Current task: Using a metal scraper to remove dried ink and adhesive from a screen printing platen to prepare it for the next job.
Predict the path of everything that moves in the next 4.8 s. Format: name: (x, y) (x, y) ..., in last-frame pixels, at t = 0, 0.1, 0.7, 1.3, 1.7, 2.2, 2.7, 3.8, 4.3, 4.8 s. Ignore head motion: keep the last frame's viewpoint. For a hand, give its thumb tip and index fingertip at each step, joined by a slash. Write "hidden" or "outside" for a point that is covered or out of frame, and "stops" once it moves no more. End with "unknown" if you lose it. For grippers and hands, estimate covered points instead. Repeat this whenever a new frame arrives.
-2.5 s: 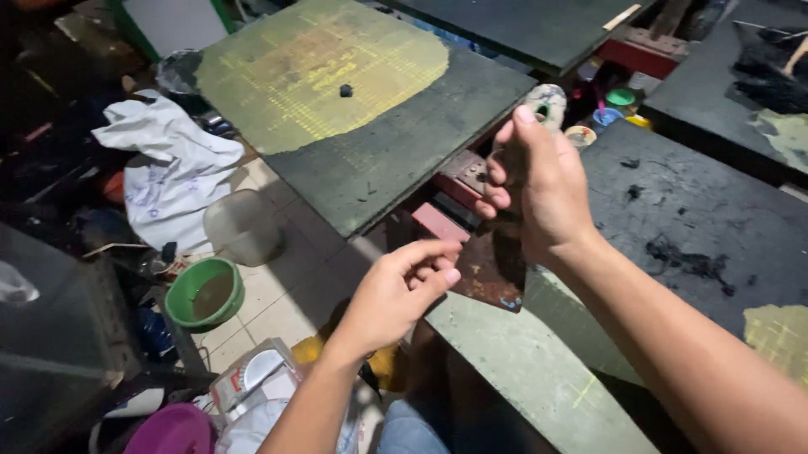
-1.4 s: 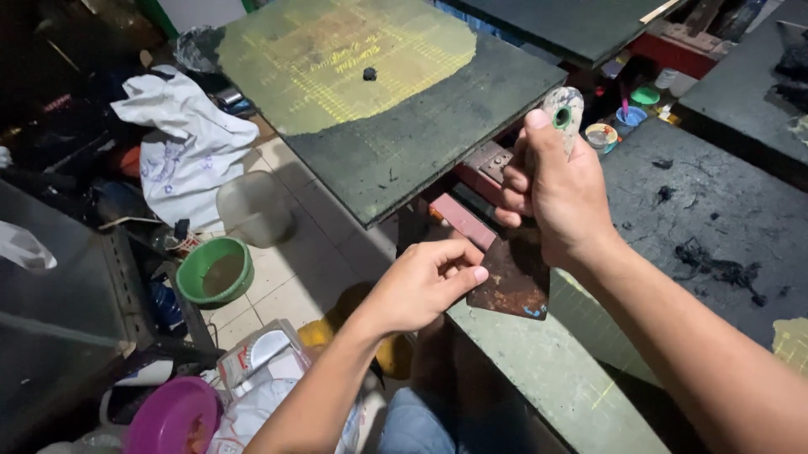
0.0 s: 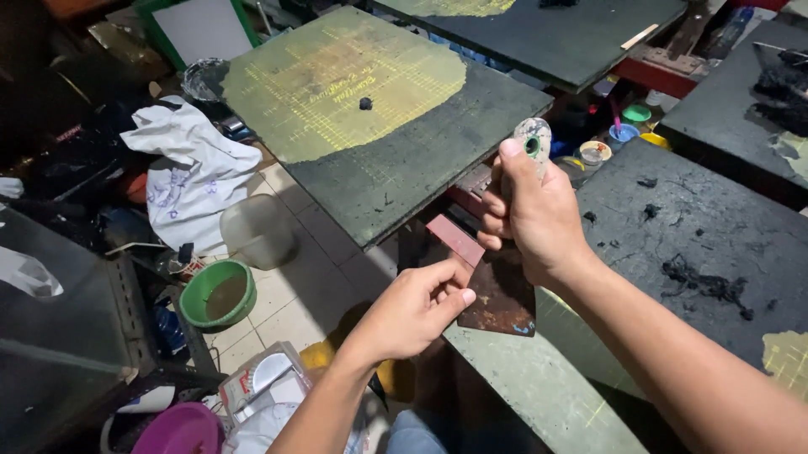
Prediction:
rusty metal scraper with paint-stained handle: (511, 240) (511, 239) (508, 237) (504, 240) (501, 246) (510, 247) (526, 236) (536, 235) (540, 226) (538, 237)
left hand: (465, 296)/(470, 298) (466, 298)/(469, 301) (464, 296)/(467, 299) (460, 300)/(458, 305) (462, 311)/(464, 313) (441, 303)/(455, 295) (466, 360)/(474, 342) (465, 369)/(460, 356) (465, 366)/(467, 357) (459, 365)/(452, 361)
right hand: (505, 142)/(498, 173) (501, 143)/(495, 176) (504, 138)/(496, 170) (500, 139)/(489, 170) (496, 144)/(487, 177) (548, 131)/(511, 164) (536, 119)/(528, 157) (529, 126)/(523, 166) (531, 109)/(526, 150) (510, 134)/(511, 172)

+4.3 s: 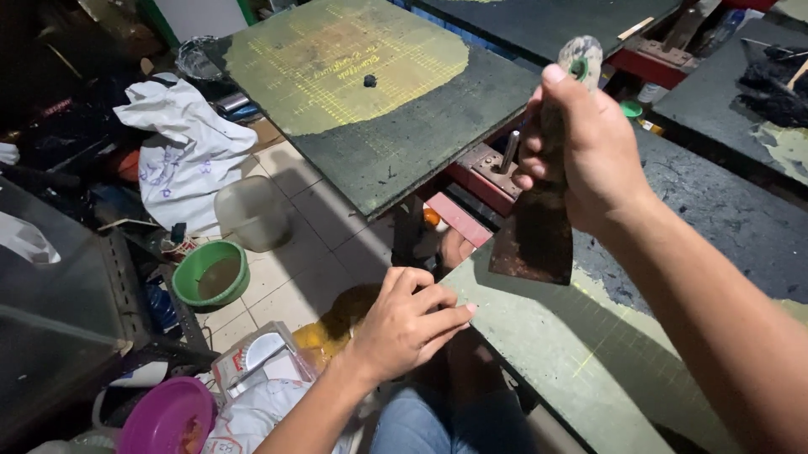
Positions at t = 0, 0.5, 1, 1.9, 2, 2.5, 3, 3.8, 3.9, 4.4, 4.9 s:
rusty metal scraper with paint-stained handle: (545, 183) (544, 190) (534, 232) (522, 232) (520, 231) (517, 231) (516, 246) (514, 269) (510, 270) (509, 273) (501, 289)
left hand: (468, 321)/(471, 312) (462, 322)/(455, 318) (496, 294)/(489, 286) (491, 297)/(484, 297) (490, 296)/(483, 298) (490, 300)/(482, 299) (487, 311)/(475, 308) (489, 335)/(470, 329) (485, 335)/(463, 329) (482, 326)/(448, 329) (474, 349)/(446, 350)
right hand: (543, 72)/(536, 113) (524, 93)/(521, 132) (547, 119)/(510, 162) (517, 125)/(497, 172) (512, 126)/(495, 173) (513, 127)/(496, 178) (510, 136)/(496, 186) (516, 157)/(494, 207) (506, 160)/(487, 209) (507, 162)/(491, 210) (500, 176)/(484, 222)

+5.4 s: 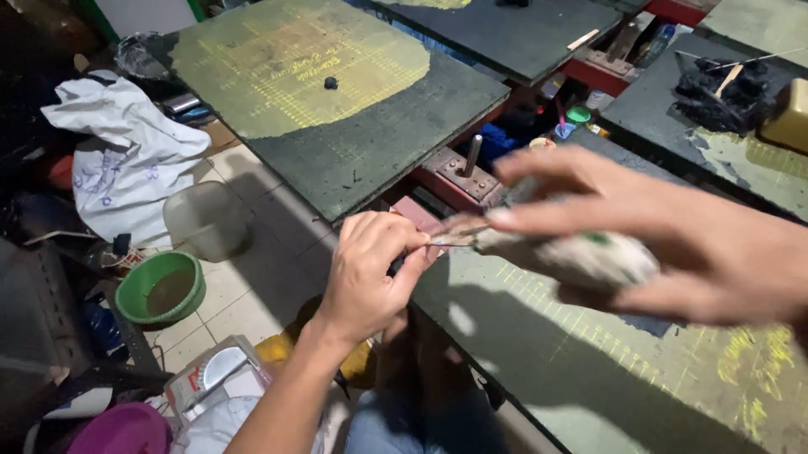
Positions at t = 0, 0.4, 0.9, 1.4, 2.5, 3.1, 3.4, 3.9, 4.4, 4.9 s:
rusty metal scraper with paint-stained handle: (524, 243) (533, 330) (529, 335) (524, 331) (529, 325) (526, 324) (527, 319) (533, 325) (522, 328) (514, 329)
left hand: (425, 248)/(423, 249) (474, 287)/(471, 309) (487, 311)/(480, 291) (496, 290)/(498, 277) (504, 305)/(501, 281) (505, 305)/(501, 279) (507, 307)/(504, 276) (516, 314)/(505, 284) (503, 330)/(523, 301) (506, 321)/(524, 305)
right hand: (582, 297)/(494, 225) (554, 400)/(548, 322) (562, 382)/(552, 327) (538, 351)/(536, 317) (550, 380)/(548, 331) (545, 380)/(542, 334) (550, 385)/(535, 326) (567, 390)/(541, 327) (573, 396)/(537, 359) (516, 394)/(500, 408)

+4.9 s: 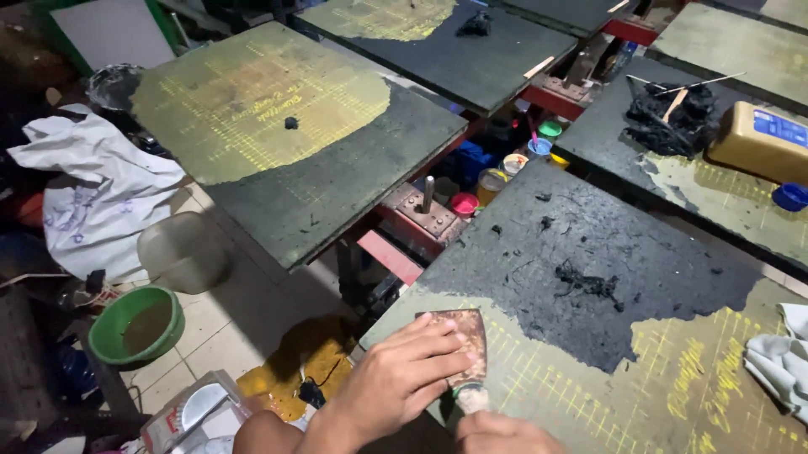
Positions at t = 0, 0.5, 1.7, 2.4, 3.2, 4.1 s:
rusty metal scraper with paint-stained handle: (466, 378) (465, 357) (582, 309) (590, 315) (585, 305) (585, 305)
left hand: (454, 374)/(471, 358) (456, 354)/(470, 339) (530, 394)/(504, 326) (506, 374)/(499, 329) (524, 373)/(515, 310) (526, 373)/(509, 316)

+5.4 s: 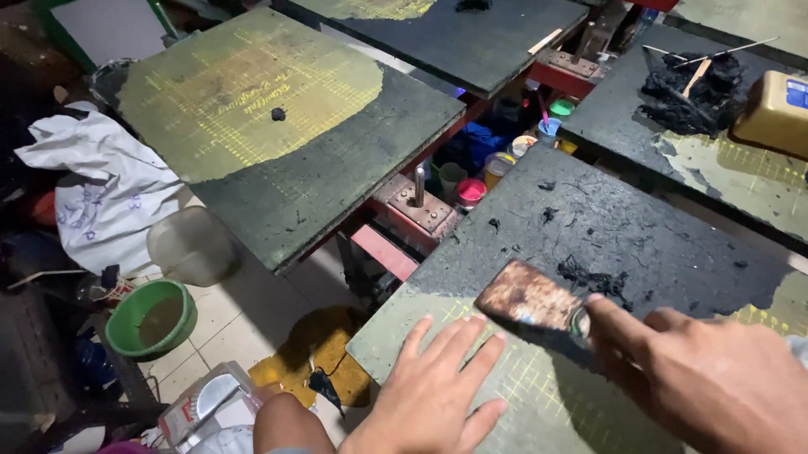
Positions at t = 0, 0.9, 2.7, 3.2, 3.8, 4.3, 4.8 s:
rusty metal scraper with paint-stained handle: (572, 319) (566, 304) (470, 358) (470, 359) (457, 354) (455, 373) (461, 353)
left hand: (504, 402)/(503, 340) (503, 389)/(490, 358) (450, 348)/(457, 336) (446, 345)/(459, 335) (437, 340)/(443, 333) (426, 347)/(442, 343) (440, 341)/(448, 333)
right hand: (591, 349)/(590, 296) (592, 335)/(597, 312) (454, 441)/(469, 453) (445, 407)/(457, 428) (391, 387)/(422, 397) (435, 438)/outside (443, 428)/(466, 448)

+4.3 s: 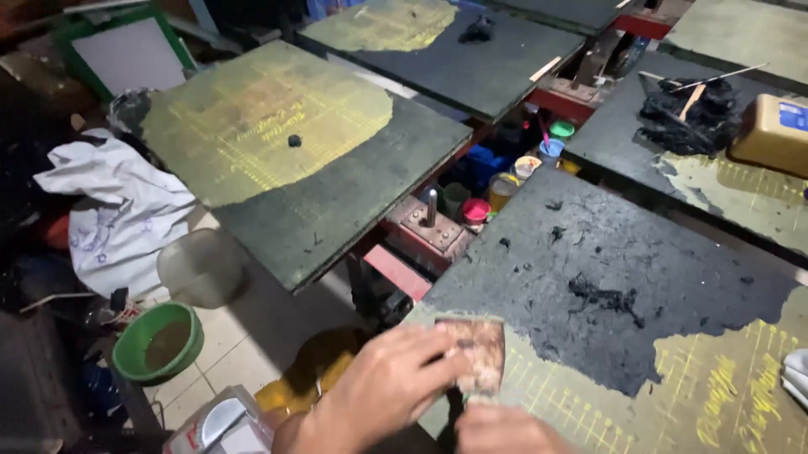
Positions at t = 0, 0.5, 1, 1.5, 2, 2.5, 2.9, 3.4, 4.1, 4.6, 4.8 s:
rusty metal scraper with paint-stained handle: (477, 390) (483, 369) (600, 374) (656, 307) (646, 296) (643, 294) (631, 306) (623, 309) (643, 324) (517, 424) (528, 415)
left hand: (447, 365)/(463, 360) (461, 359)/(468, 350) (472, 389)/(463, 317) (459, 271)/(467, 254) (471, 253)/(467, 257) (480, 254)/(469, 255) (513, 270)/(518, 264) (534, 300)/(528, 293) (493, 326)/(508, 289) (513, 414)/(532, 403) (515, 405)/(534, 399)
right hand: (463, 453)/outside (474, 442)/outside (647, 449)/(620, 423) (684, 270)/(693, 230) (635, 259)/(617, 259) (613, 256)/(591, 261) (582, 270)/(576, 279) (583, 272)/(575, 280) (615, 352)/(587, 312) (466, 447)/outside outside

